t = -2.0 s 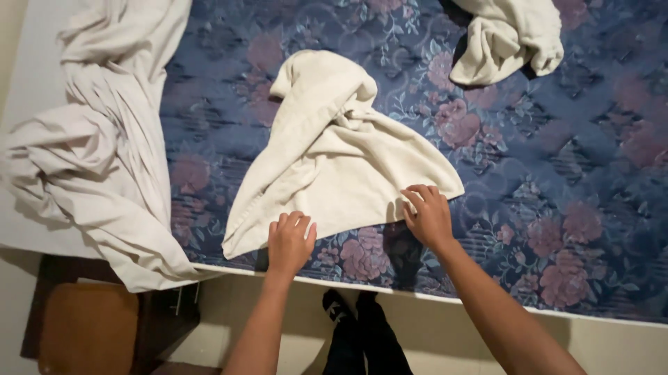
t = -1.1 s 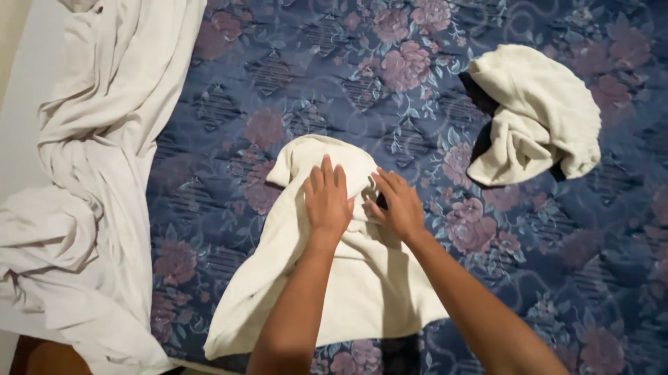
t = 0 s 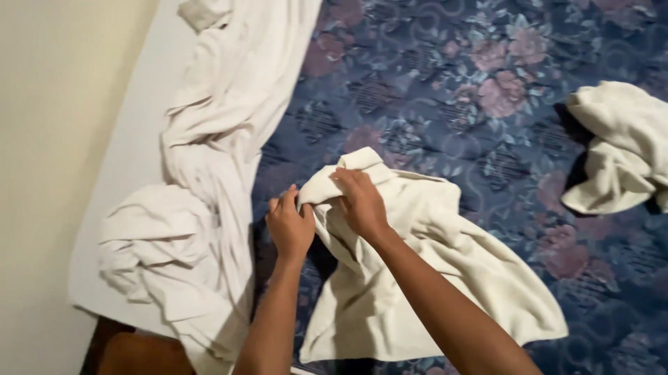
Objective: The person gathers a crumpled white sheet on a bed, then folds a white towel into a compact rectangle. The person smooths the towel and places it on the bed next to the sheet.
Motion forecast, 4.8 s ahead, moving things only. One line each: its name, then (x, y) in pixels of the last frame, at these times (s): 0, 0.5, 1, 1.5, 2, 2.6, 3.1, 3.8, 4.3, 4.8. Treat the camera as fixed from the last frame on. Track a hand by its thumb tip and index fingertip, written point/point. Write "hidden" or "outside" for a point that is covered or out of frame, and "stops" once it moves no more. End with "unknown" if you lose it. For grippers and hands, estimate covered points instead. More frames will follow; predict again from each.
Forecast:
white towel: (409, 260) (377, 269) (383, 266) (385, 254) (376, 258) (368, 243) (363, 230) (359, 217) (366, 225) (374, 249)
left hand: (305, 202)/(297, 189) (288, 220)/(281, 209) (308, 233)/(300, 220) (293, 236)/(292, 231) (232, 215)/(233, 210) (250, 203)/(246, 191) (252, 184)/(253, 180) (268, 205)/(265, 200) (306, 284)/(291, 280) (285, 313)/(282, 310)
right hand: (344, 195)/(336, 174) (343, 217)/(341, 189) (344, 241)/(343, 224) (326, 249)/(323, 224) (322, 233)/(318, 208) (309, 181)/(304, 171) (316, 168)/(314, 164) (308, 180)/(297, 168) (301, 259)/(282, 256) (300, 276)/(286, 269)

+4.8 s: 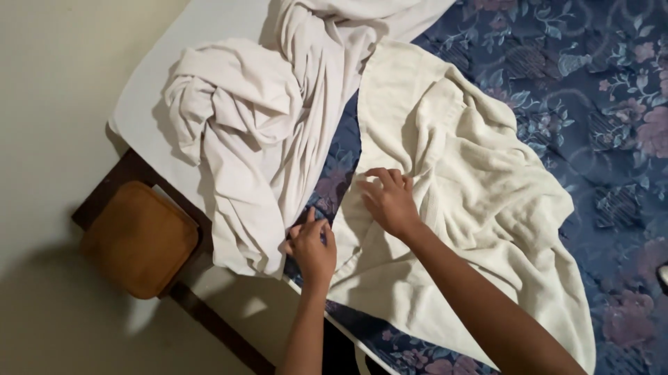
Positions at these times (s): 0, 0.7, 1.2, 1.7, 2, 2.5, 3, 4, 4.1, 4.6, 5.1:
white towel: (459, 214) (450, 211) (446, 191) (451, 176) (449, 161) (446, 164) (444, 176) (443, 210) (445, 212) (451, 213) (469, 258)
left hand: (328, 227)/(325, 223) (391, 213)/(381, 197) (409, 175)/(406, 170) (388, 162)/(386, 160) (371, 157)/(368, 154) (358, 153)/(356, 155) (353, 199)/(341, 192) (323, 242)/(319, 242) (326, 252)/(323, 248) (328, 286)/(320, 278) (325, 319)/(314, 307)
right hand: (366, 199)/(357, 185) (444, 179)/(438, 161) (449, 128)/(441, 107) (454, 106)/(451, 97) (425, 76)/(422, 59) (390, 85)/(387, 50) (386, 144)/(377, 111) (358, 207)/(349, 197) (362, 208)/(351, 194) (391, 274)/(380, 253) (430, 361)/(428, 327)

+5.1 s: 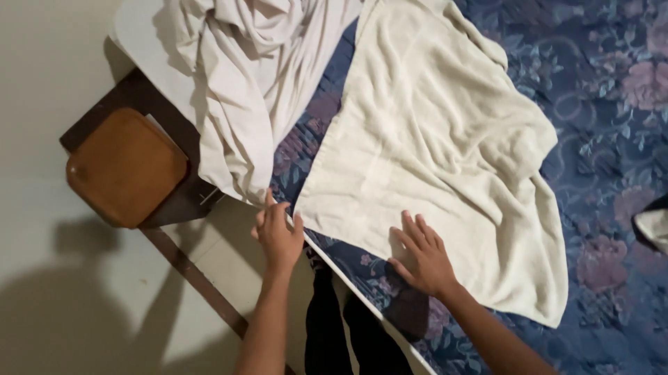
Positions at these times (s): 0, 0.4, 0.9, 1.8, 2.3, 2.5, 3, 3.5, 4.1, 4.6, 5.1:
white towel: (438, 161) (436, 165) (454, 160) (451, 161) (443, 151) (447, 143) (441, 130) (475, 144) (495, 130) (513, 125) (506, 129)
left hand: (298, 216)/(289, 204) (363, 255)/(374, 230) (365, 222)/(382, 203) (469, 190)/(474, 164) (540, 151)/(550, 117) (536, 141)/(537, 114) (520, 126)/(526, 122) (529, 64)/(533, 59) (593, 111)/(609, 105) (602, 47)/(607, 38) (616, 95)/(628, 91)
right hand: (394, 260)/(395, 227) (431, 283)/(438, 242) (508, 294)/(513, 263) (512, 242)/(534, 221) (513, 184)/(538, 159) (515, 180)/(540, 156) (511, 177)/(531, 155) (585, 204)/(608, 191) (593, 173)/(624, 166) (624, 176)/(631, 171) (605, 179)/(608, 180)

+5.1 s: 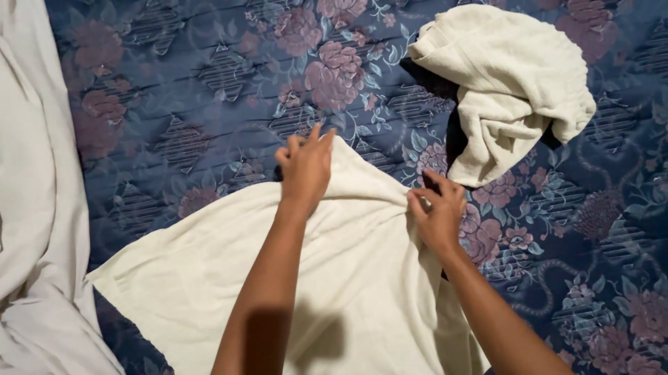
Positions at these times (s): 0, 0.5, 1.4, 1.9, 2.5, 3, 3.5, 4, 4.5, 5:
white towel: (301, 283) (307, 271) (291, 276) (286, 287) (279, 294) (281, 296) (275, 292) (285, 266) (285, 258) (287, 250)
left hand: (330, 150)/(335, 133) (327, 132)/(327, 119) (264, 215)/(250, 201) (236, 228)/(227, 216) (320, 192)/(314, 192) (334, 218)/(328, 223) (353, 195)/(354, 182) (316, 139)/(321, 123) (332, 147)/(318, 132) (319, 150)/(314, 145)
right hand: (409, 198)/(412, 193) (423, 183)/(424, 177) (328, 179)/(303, 157) (318, 179)/(312, 167) (341, 182)/(348, 184) (351, 200)/(351, 179) (366, 201)/(368, 174) (380, 135)/(380, 122) (371, 142)/(349, 121) (360, 101)/(356, 92)

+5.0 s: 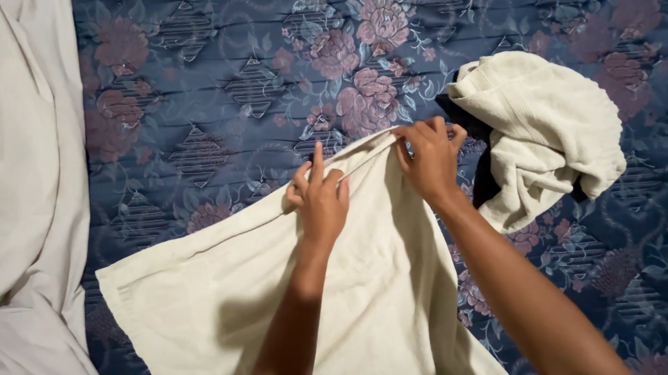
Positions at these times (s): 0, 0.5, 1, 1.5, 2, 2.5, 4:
white towel: (305, 286) (307, 276) (301, 276) (300, 280) (299, 291) (299, 294) (284, 323)
left hand: (347, 183)/(343, 178) (308, 175)/(302, 172) (284, 215)/(273, 210) (254, 199)/(247, 205) (232, 249)/(227, 244) (220, 262)/(212, 252) (113, 307)/(108, 304)
right hand: (397, 143)/(396, 134) (382, 146)/(378, 112) (352, 188)/(353, 158) (348, 191)/(348, 162) (342, 194)/(342, 163) (266, 250)/(258, 221) (257, 261)/(246, 233)

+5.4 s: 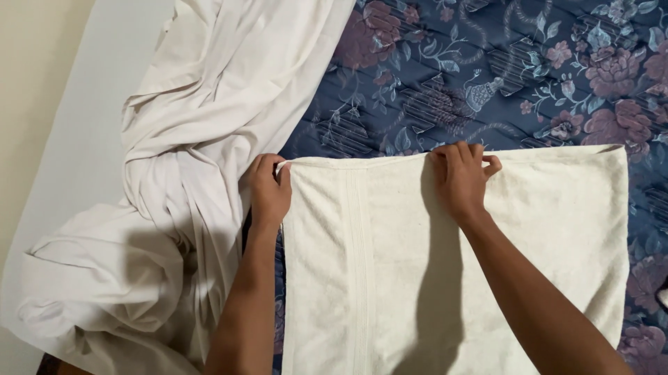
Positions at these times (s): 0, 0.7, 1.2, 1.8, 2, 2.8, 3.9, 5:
white towel: (449, 276) (456, 283) (459, 325) (451, 350) (454, 356) outside outside outside
left hand: (288, 165)/(283, 161) (345, 242)/(334, 216) (305, 287)/(285, 262) (308, 361)/(300, 361) (300, 371)/outside outside outside outside
right hand: (436, 158)/(436, 154) (381, 246)/(383, 213) (417, 261)/(428, 227) (340, 359)/(335, 322) (340, 360)/(336, 322) outside outside outside

